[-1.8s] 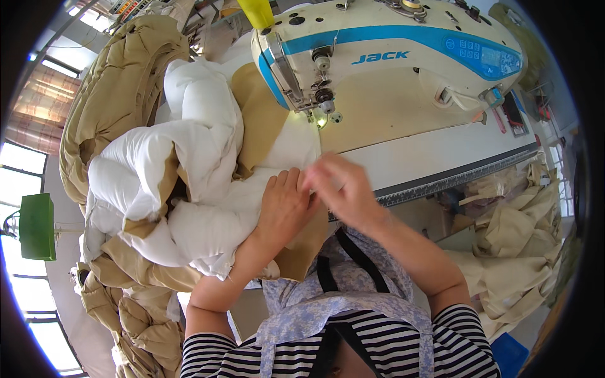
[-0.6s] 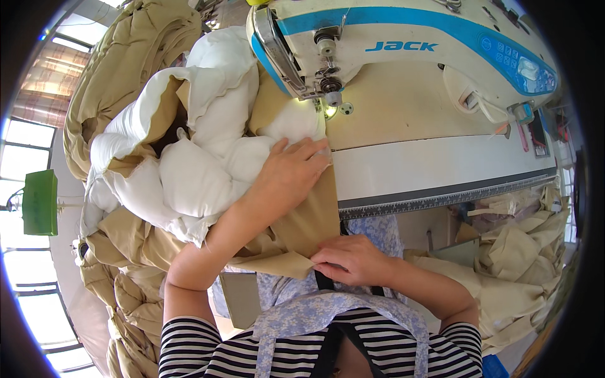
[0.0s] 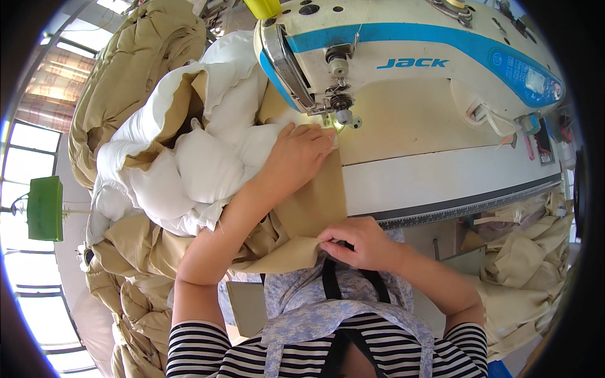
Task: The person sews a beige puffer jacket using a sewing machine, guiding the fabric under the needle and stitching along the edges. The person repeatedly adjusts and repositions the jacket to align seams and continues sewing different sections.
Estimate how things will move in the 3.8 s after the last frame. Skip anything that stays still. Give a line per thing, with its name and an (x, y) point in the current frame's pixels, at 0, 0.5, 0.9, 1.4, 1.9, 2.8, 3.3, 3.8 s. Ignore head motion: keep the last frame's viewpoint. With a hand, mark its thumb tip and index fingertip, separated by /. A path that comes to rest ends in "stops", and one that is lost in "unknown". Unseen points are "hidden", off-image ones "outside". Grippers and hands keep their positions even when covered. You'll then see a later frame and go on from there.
beige puffer jacket with white lining: (210, 161) (214, 167) (219, 167) (218, 155) (203, 170) (213, 216) (208, 209) (211, 193)
left hand: (322, 157)/(331, 141) (304, 194)/(317, 176) (318, 192)/(328, 184) (321, 162)/(327, 154) (229, 208)/(222, 176) (287, 250)/(291, 240) (289, 215)/(288, 197) (320, 226)/(328, 213)
right hand: (322, 252)/(322, 246) (317, 270)/(315, 264) (318, 274)/(320, 268) (319, 242)/(318, 233) (263, 251)/(264, 218) (305, 330)/(295, 307) (318, 303)/(310, 292) (265, 206)/(257, 180)

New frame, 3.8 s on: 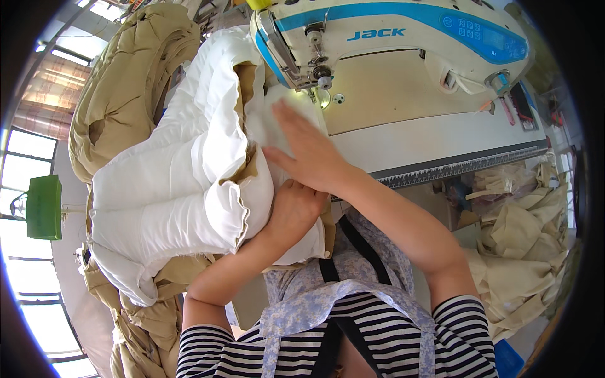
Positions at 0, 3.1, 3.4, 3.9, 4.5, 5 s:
beige puffer jacket with white lining: (210, 165) (195, 139) (213, 136) (203, 136) (204, 139) (210, 132)
left hand: (313, 198)/(319, 185) (105, 120)/(107, 122) (315, 187)/(319, 170) (310, 193)/(315, 165) (286, 161)/(287, 158) (301, 176)/(311, 165)
right hand: (260, 171)/(252, 151) (313, 240)/(315, 234) (325, 244)/(322, 240) (241, 190)/(231, 152) (326, 207)/(305, 187) (330, 227)/(330, 219)

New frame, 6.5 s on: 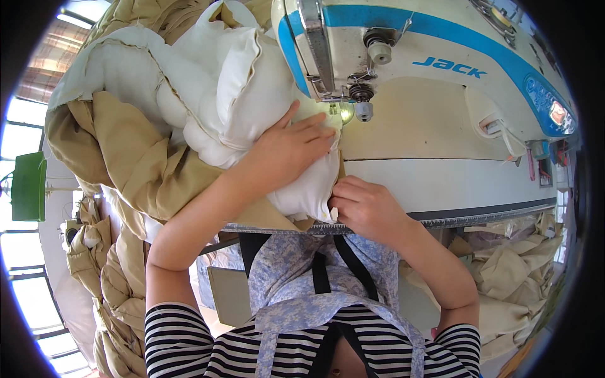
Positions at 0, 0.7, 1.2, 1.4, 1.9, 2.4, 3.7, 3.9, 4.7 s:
beige puffer jacket with white lining: (194, 121) (200, 117) (198, 123) (196, 119) (187, 111) (182, 110) (187, 108) (185, 109) (191, 102)
left hand: (323, 162)/(331, 150) (322, 163)/(325, 153) (325, 180)/(337, 164) (322, 173)/(333, 157) (323, 155)/(330, 146) (318, 171)/(320, 152) (324, 185)/(332, 176) (324, 186)/(332, 176) (311, 149)/(314, 140)
right hand: (334, 217)/(335, 211) (338, 214)/(344, 208) (345, 216)/(345, 212) (345, 206)/(347, 203) (339, 188)/(345, 181) (339, 173)/(344, 162) (354, 157)/(341, 143) (355, 157)/(344, 144) (364, 134)/(352, 127)

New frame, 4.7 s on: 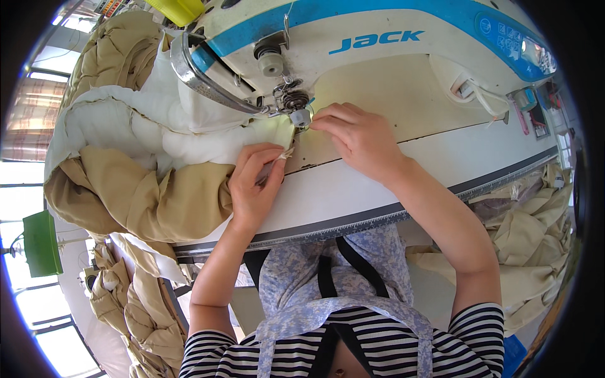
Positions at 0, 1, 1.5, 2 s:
left hand: (283, 162)/(282, 152) (296, 152)/(291, 146) (296, 154)/(296, 147) (295, 157)/(298, 144)
right hand: (331, 134)/(317, 129) (315, 149)/(314, 143) (316, 148)/(316, 145) (324, 146)/(316, 141)

